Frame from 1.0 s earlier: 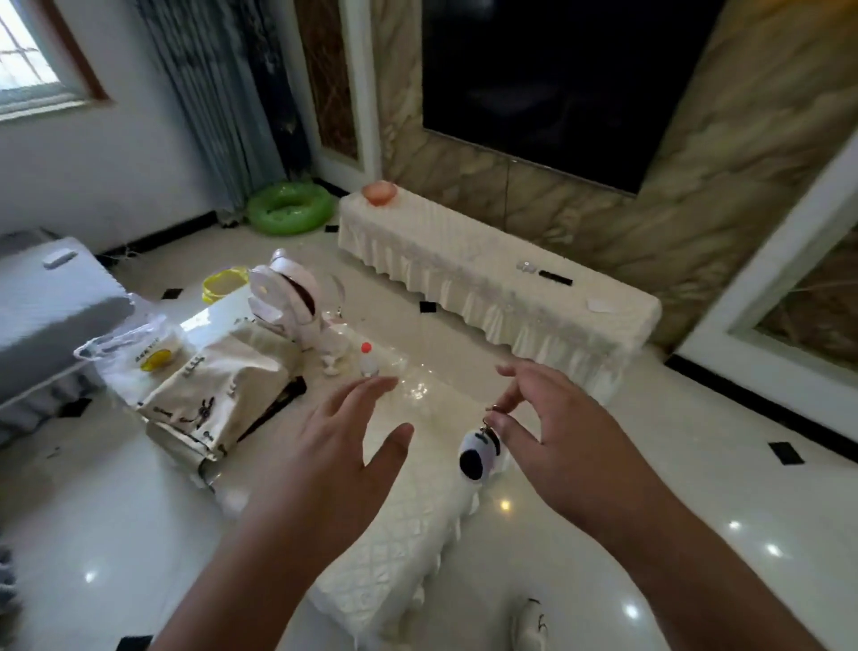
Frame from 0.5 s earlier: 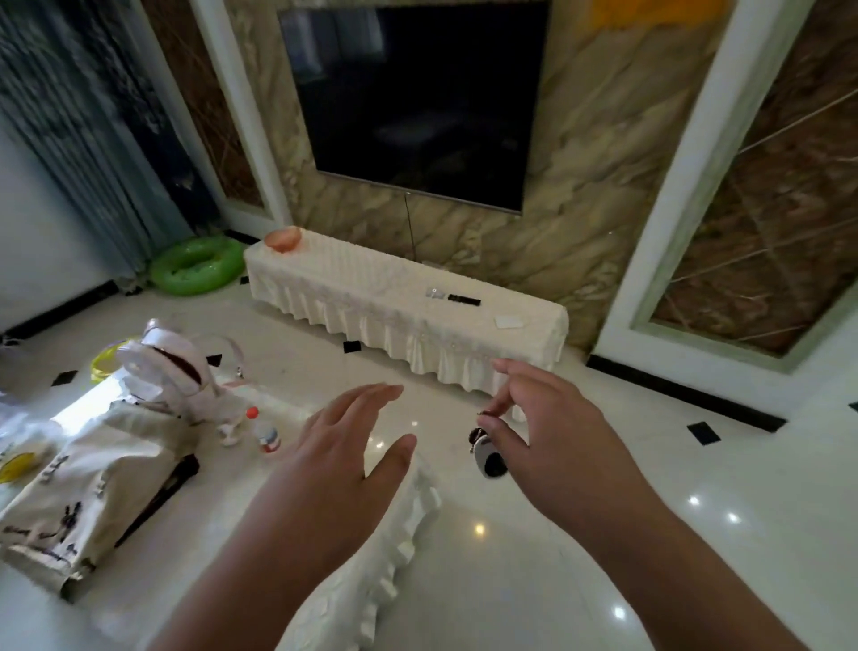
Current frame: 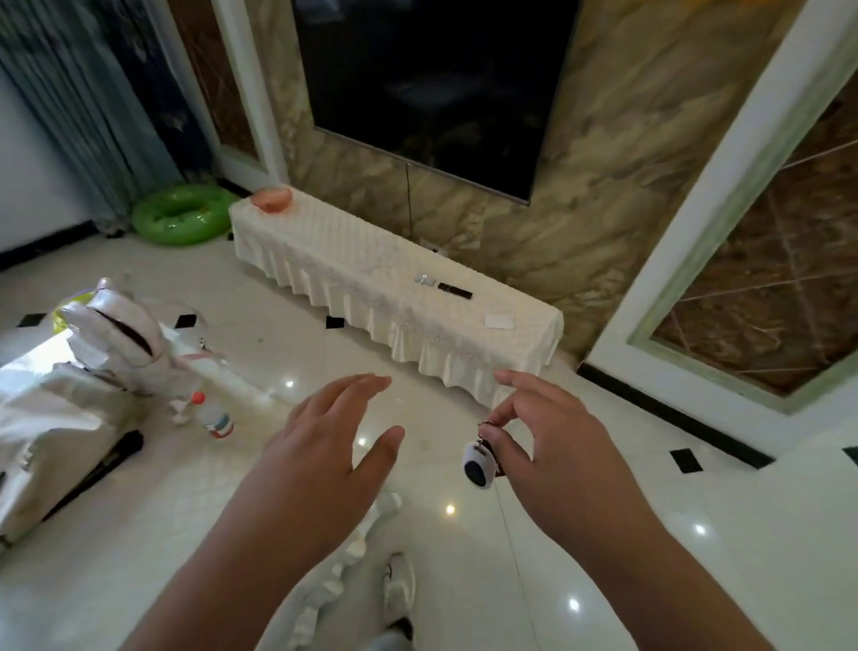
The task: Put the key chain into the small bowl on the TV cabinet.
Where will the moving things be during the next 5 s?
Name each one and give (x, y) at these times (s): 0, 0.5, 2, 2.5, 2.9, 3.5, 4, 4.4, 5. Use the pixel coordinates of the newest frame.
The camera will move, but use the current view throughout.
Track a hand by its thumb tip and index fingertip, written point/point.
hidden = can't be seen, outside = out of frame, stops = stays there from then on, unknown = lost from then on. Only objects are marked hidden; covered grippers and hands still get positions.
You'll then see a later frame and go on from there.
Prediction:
key chain with black and white fob: (480, 462) (463, 297) (366, 141) (302, 138) (263, 126) (230, 104) (176, 96) (150, 98) (135, 65)
left hand: (399, 432)/(392, 375) (425, 266)/(415, 244) (342, 129)/(323, 119) (276, 127)/(258, 120) (237, 110)/(219, 107) (212, 93)/(196, 90) (156, 85)/(144, 81) (129, 85)/(119, 82) (120, 51)/(110, 46)
right hand: (483, 429)/(489, 433) (470, 285)/(473, 285) (362, 134)/(363, 132) (298, 131)/(298, 126) (256, 120)/(257, 115) (225, 96)/(224, 93) (175, 89)/(174, 88) (147, 91)/(147, 89) (133, 60)/(136, 59)

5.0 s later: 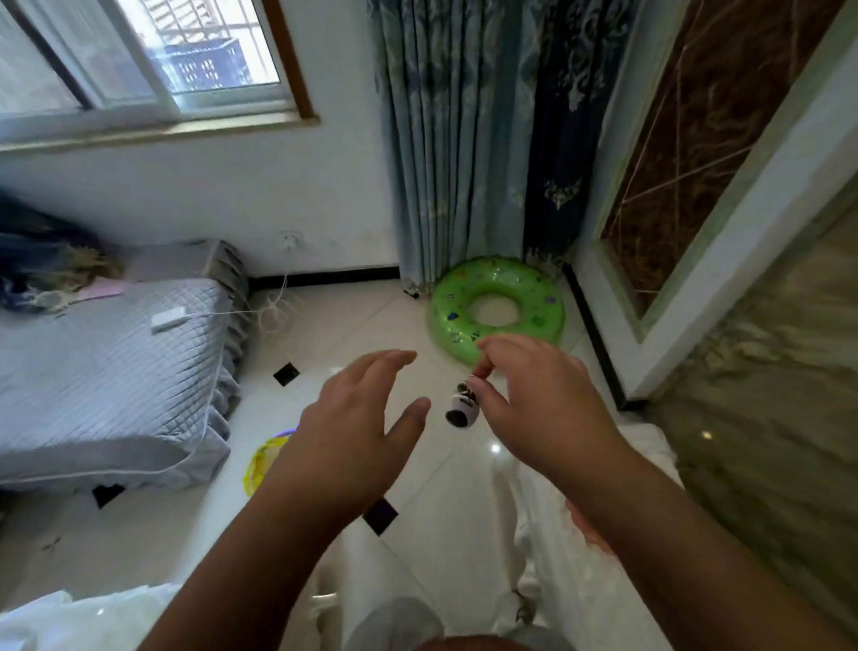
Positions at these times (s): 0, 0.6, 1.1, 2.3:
key chain with black and white fob: (463, 407) (607, 268) (676, 331) (600, 495)
left hand: (428, 402)/(420, 346) (582, 236)/(591, 221) (670, 285)/(699, 279) (650, 436)/(665, 433)
right hand: (471, 382)/(480, 382) (626, 259)/(629, 261) (710, 330)/(712, 336) (602, 499)/(603, 501)

